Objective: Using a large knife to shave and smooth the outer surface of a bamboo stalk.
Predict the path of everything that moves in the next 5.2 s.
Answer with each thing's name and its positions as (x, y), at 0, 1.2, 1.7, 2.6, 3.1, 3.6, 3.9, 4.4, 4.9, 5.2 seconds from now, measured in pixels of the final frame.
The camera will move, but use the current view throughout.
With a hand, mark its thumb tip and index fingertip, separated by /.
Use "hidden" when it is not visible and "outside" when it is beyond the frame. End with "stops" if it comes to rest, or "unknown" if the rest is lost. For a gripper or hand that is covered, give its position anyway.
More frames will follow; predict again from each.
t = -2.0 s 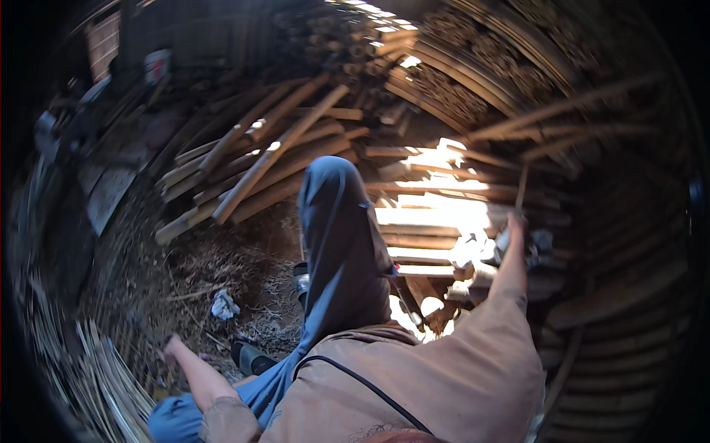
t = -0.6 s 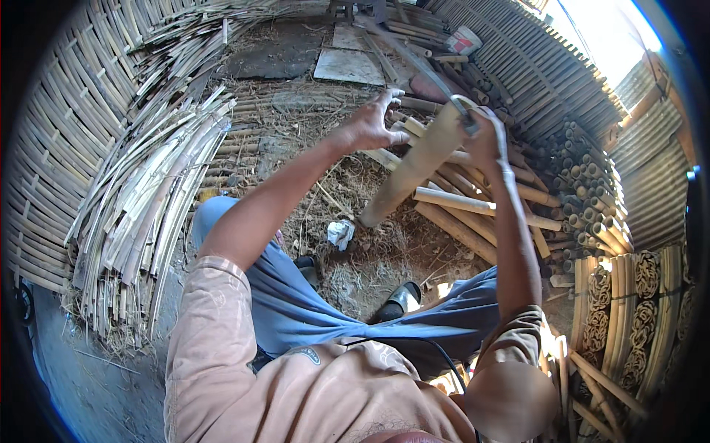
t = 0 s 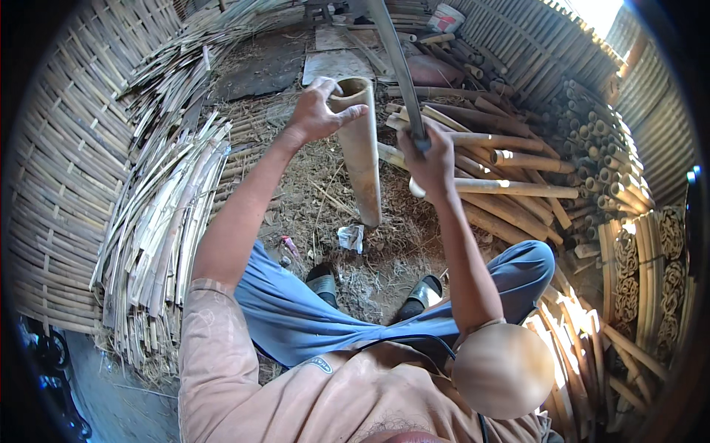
thick hollow bamboo stalk: (361, 153) (357, 160) (358, 163) (366, 166) (365, 168) (368, 169) (366, 168) (364, 170) (362, 167) (359, 163)
large steel knife: (404, 83) (366, 189) (355, 180) (371, 191) (374, 190) (388, 201) (382, 195) (384, 198) (390, 207) (371, 191)
left hand: (371, 117)/(349, 91) (316, 119)/(306, 112) (312, 120)/(309, 115) (324, 139)/(326, 119) (320, 148)/(324, 121) (324, 156)/(330, 125) (323, 156)/(331, 125) (322, 158)/(330, 126) (323, 142)/(325, 119) (319, 128)/(315, 117)
right hand: (403, 135)/(408, 136) (361, 211)/(359, 217) (360, 207)/(357, 213) (369, 210)/(365, 217) (372, 208)/(370, 215) (382, 209)/(379, 217) (381, 208)/(378, 216) (380, 208)/(378, 216) (383, 212)/(377, 218) (371, 208)/(368, 216)

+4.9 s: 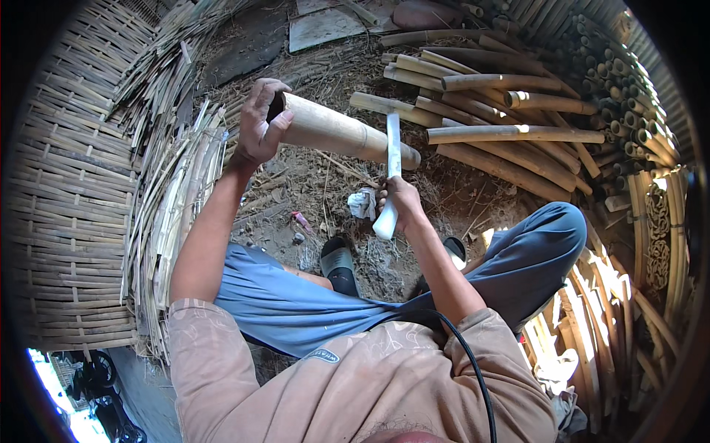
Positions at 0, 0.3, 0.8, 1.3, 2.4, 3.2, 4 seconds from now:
large steel knife: (394, 168) (368, 155) (388, 169) (382, 170) (377, 159) stops
left hand: (291, 115)/(289, 88) (284, 100)/(280, 88) (283, 96)/(280, 96) (274, 91)/(272, 96) (282, 96)/(279, 95) (292, 103)/(288, 92) (299, 115)/(296, 93)
right hand: (387, 176)/(380, 183) (370, 175)/(368, 184) (380, 176)/(377, 184) (376, 181)/(373, 186) (377, 174)/(375, 183) stops

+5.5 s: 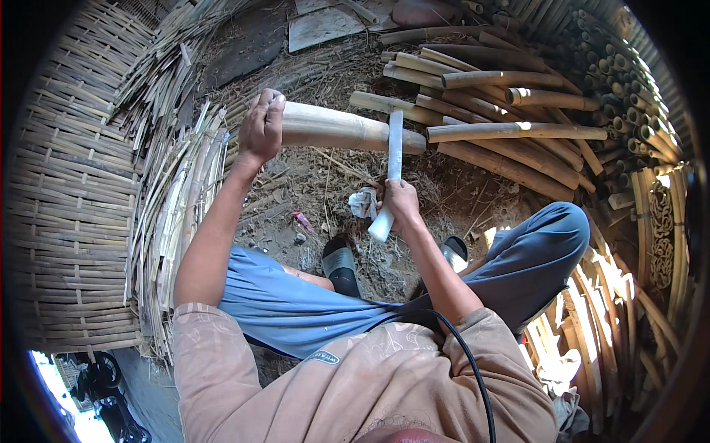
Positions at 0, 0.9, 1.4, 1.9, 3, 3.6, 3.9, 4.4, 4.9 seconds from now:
large steel knife: (395, 168) (394, 169) (371, 161) (354, 156) (390, 171) (372, 165) (373, 166) (349, 152) (362, 153)
right hand: (384, 177)/(380, 183) (387, 180)/(383, 185) (373, 180)/(370, 189) (361, 180)/(359, 188) (383, 181)/(379, 189) (367, 180)/(363, 188) (374, 181)/(371, 188) (357, 177)/(356, 186) (362, 178)/(360, 185)

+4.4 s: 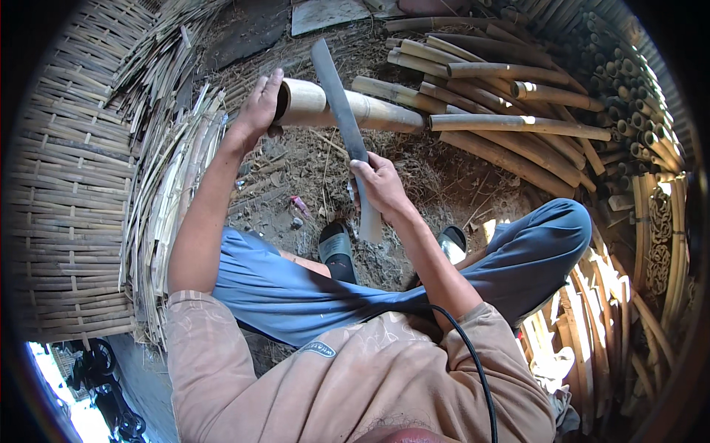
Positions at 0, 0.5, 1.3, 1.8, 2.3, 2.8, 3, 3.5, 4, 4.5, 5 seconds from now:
thick hollow bamboo stalk: (349, 110) (352, 110) (354, 109) (355, 109) (361, 110) (363, 116) (372, 117) (367, 119) stops
large steel knife: (352, 137) (366, 139) (384, 143) (397, 155) (393, 151) (398, 154) (382, 135) (383, 142) (395, 146) (399, 154) (388, 149)
left hand: (281, 70)/(283, 92) (278, 73)/(286, 89) (278, 69)/(294, 95) (280, 70)/(295, 93) (319, 103)/(300, 74) (311, 97)/(293, 92) (316, 93)/(298, 87) (310, 93)/(293, 88) (312, 99)/(296, 90) (313, 95)/(298, 86) (308, 104)/(298, 90)
right hand: (360, 163)/(358, 172) (365, 164)/(362, 171) (381, 164)/(378, 170) (388, 166)/(382, 172) (382, 164)/(381, 168) (389, 164)/(384, 173) (380, 158)/(379, 167) (378, 159)/(376, 168) (388, 160)/(383, 167) (389, 160)/(383, 168) (383, 163)/(379, 171)

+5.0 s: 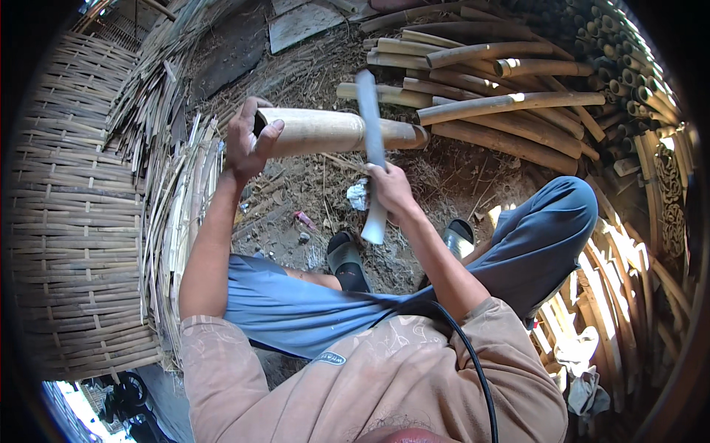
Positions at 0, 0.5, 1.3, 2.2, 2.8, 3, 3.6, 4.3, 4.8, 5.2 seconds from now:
large steel knife: (375, 153) (367, 151) (374, 154) (355, 152) (392, 154) (380, 152) (401, 158) (373, 152) (380, 151) (380, 151)
left hand: (282, 125)/(271, 113) (285, 131)/(276, 112) (282, 134)/(273, 111) (283, 136)/(274, 111) stops
right hand: (372, 168)/(370, 176) (364, 166)/(364, 177) (369, 167)/(370, 175) (353, 173)/(353, 180) (383, 163)/(382, 171) (377, 165)/(378, 174) (387, 165)/(386, 173) (371, 168)/(371, 175) (375, 167)/(375, 174) (376, 165)/(377, 173)

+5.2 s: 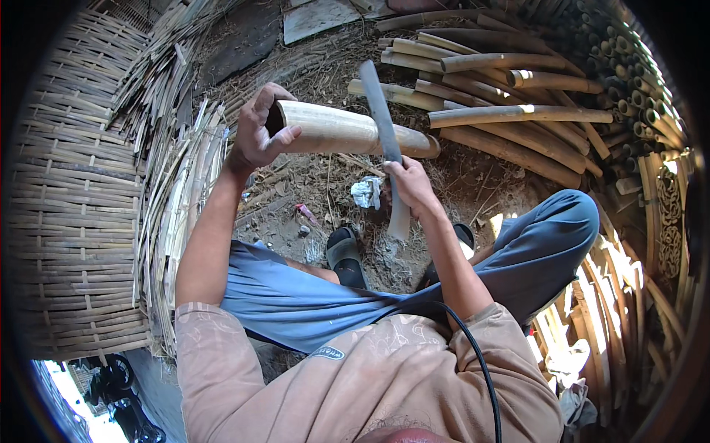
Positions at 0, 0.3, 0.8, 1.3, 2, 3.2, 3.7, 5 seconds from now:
large steel knife: (390, 148) (380, 149) (396, 150) (405, 155) (396, 150) (393, 147) (401, 152) (393, 146)
left hand: (301, 129)/(292, 100) (302, 129)/(293, 100) (301, 129)/(293, 98) (302, 128)/(294, 98) (301, 129)/(293, 99) (302, 129)/(294, 99) (305, 129)/(297, 99) (300, 114)/(287, 97)

